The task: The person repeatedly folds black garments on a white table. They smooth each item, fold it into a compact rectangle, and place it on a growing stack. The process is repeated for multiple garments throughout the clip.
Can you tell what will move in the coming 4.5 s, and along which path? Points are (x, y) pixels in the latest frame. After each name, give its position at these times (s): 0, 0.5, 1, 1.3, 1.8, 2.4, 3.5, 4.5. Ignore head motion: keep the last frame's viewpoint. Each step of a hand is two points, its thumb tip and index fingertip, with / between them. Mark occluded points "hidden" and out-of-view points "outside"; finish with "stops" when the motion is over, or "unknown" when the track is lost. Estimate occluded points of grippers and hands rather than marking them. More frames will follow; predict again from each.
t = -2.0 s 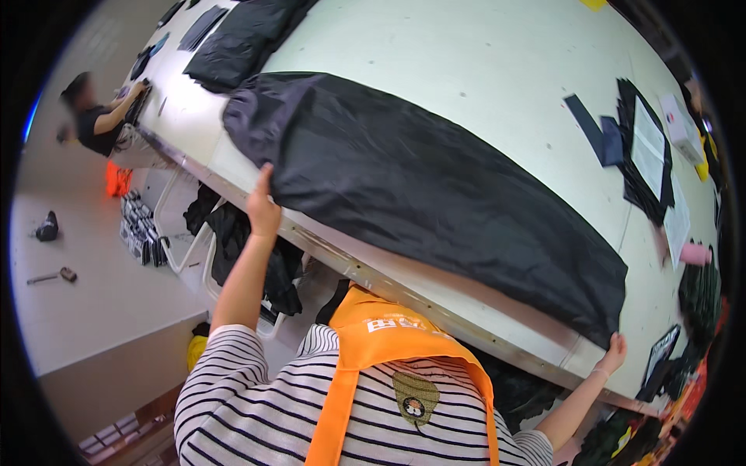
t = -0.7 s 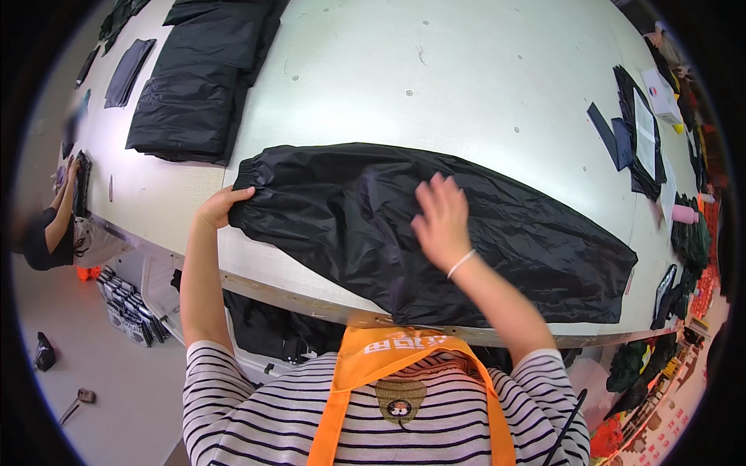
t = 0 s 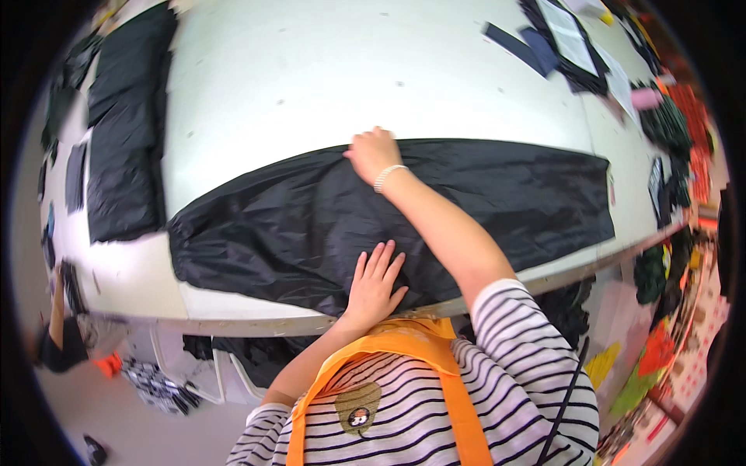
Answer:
black nylon trousers: (402, 216) (489, 205) (501, 210) (466, 207) (421, 256) (369, 266) (391, 253) (469, 222)
left hand: (399, 287)/(396, 254) (407, 268)/(401, 233) (319, 318)/(302, 273) (269, 284)/(276, 251) (249, 299)/(251, 294) (268, 281)/(262, 279) (270, 285)/(247, 268) (426, 244)/(421, 209)
right hand: (349, 157)/(361, 153) (540, 157)/(552, 144) (567, 252)/(568, 222) (565, 233)/(560, 214) (567, 208)/(562, 205) (371, 278)/(350, 261) (323, 288)/(301, 266) (560, 242)/(561, 237)

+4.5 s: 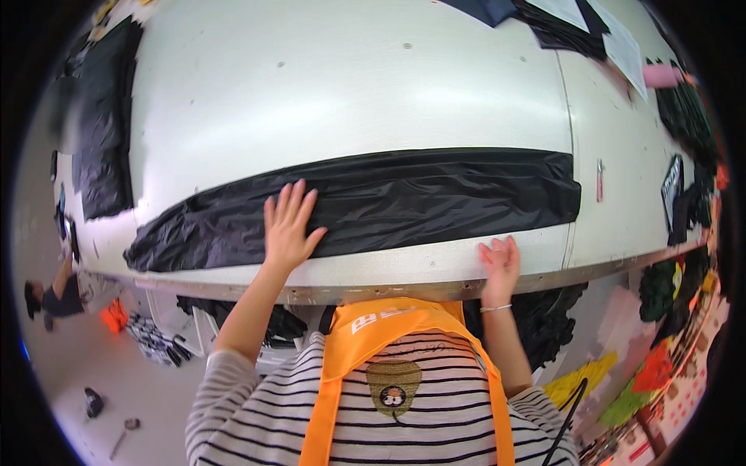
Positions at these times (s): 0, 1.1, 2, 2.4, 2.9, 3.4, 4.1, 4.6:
black nylon trousers: (367, 204) (236, 211) (224, 211) (221, 209) (233, 221) (239, 196) (231, 210) (162, 194)
left hand: (313, 225)/(301, 189) (147, 222)/(155, 221) (169, 223)/(153, 208) (210, 206)/(194, 185) (250, 217)/(264, 200) (259, 251)/(270, 249) (201, 237)/(176, 223) (138, 228)/(147, 217)
right hand: (501, 241)/(510, 233) (228, 280)/(215, 266) (308, 174)/(305, 142) (324, 188)/(333, 176) (200, 181)/(200, 194) (252, 153)/(268, 142) (313, 212)/(312, 174) (174, 188)/(179, 181)

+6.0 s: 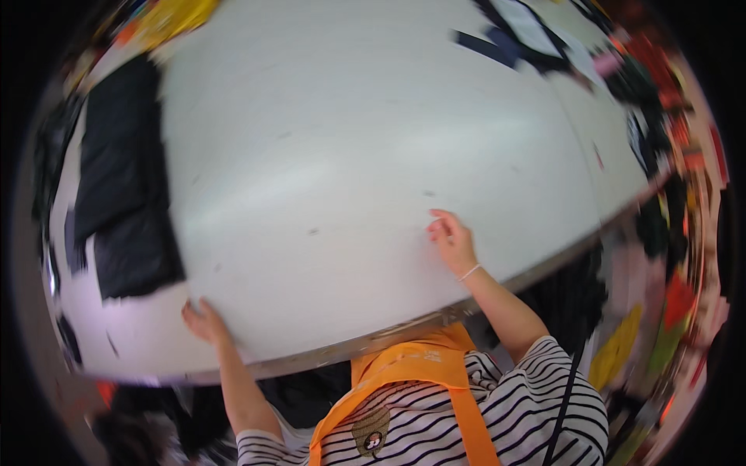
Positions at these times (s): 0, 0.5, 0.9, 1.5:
black nylon garment: hidden (561, 297) (558, 280) (596, 305)
left hand: (201, 301)/(187, 304) (518, 252)/(520, 225) (538, 253)/(539, 225) (541, 251)/(541, 225)
right hand: (438, 228)/(433, 213) (538, 298)/(540, 295) (541, 273)/(543, 268) (629, 310)/(622, 317)

